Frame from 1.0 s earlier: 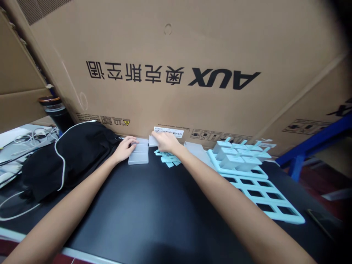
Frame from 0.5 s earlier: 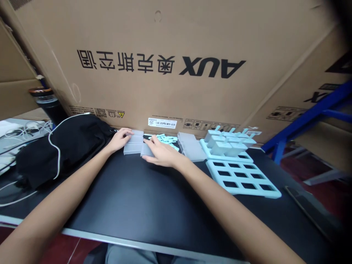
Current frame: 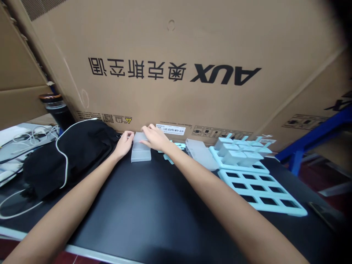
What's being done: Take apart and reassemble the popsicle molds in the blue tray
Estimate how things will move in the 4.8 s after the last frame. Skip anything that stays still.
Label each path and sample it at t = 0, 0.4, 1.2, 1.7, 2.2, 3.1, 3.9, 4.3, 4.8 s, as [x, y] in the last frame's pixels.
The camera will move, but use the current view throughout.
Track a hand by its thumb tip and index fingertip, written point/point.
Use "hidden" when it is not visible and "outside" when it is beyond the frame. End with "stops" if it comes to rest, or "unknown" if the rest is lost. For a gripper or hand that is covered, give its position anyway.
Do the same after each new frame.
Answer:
translucent popsicle mold cup: [252, 159] [252, 159] [252, 159] [252, 159] [252, 159] hidden [194, 139] [182, 135] [181, 133]
light blue popsicle stick lid: [255, 155] [255, 155] [255, 155] [255, 154] [256, 154] hidden [187, 135] hidden hidden
left hand: [133, 134]/[134, 134] [136, 138]/[135, 134] [133, 137]/[133, 134] [132, 134]/[133, 133] [153, 144]/[157, 142] [182, 155]/[182, 151] [173, 176]/[177, 172] [173, 181]/[177, 176] [173, 181]/[177, 177]
right hand: [140, 141]/[143, 133] [140, 140]/[142, 136] [256, 161]/[267, 156] [240, 162]/[250, 169] [239, 160]/[250, 168] unknown

